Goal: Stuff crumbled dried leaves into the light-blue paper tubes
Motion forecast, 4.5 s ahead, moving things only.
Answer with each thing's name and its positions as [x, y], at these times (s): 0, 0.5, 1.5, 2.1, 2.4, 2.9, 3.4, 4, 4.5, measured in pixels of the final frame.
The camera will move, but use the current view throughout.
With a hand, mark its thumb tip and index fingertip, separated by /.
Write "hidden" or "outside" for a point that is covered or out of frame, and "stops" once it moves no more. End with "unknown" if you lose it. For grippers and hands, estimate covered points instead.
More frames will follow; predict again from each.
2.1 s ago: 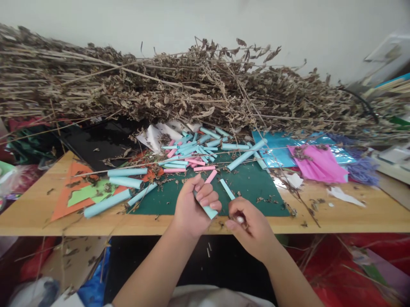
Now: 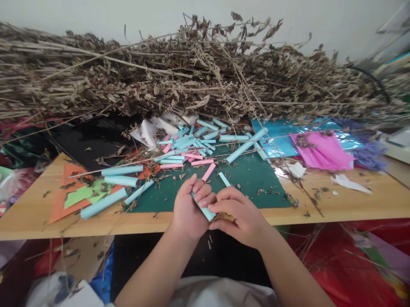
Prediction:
light-blue paper tube: [204, 208] [207, 214] [209, 221] [219, 224] [223, 228] [221, 227] [208, 184] [221, 191] [221, 195]
thin white stick: hidden [228, 216] hidden [244, 235] [246, 239] [262, 214] [335, 213] [311, 206] [257, 181]
left hand: [198, 176]/[195, 193] [200, 177]/[197, 195] [206, 185]/[201, 202] [217, 191]/[211, 206] [219, 193]/[214, 208] [219, 192]/[214, 208] [223, 183]/[217, 192] [233, 207]/[228, 201] [232, 211]/[228, 204]
right hand: [212, 222]/[211, 214] [214, 216]/[223, 222] [221, 226]/[224, 233] [233, 231]/[236, 237] [237, 234]/[238, 241] [229, 234]/[234, 242] [265, 189]/[269, 185] [262, 191]/[260, 192] [241, 185]/[242, 188]

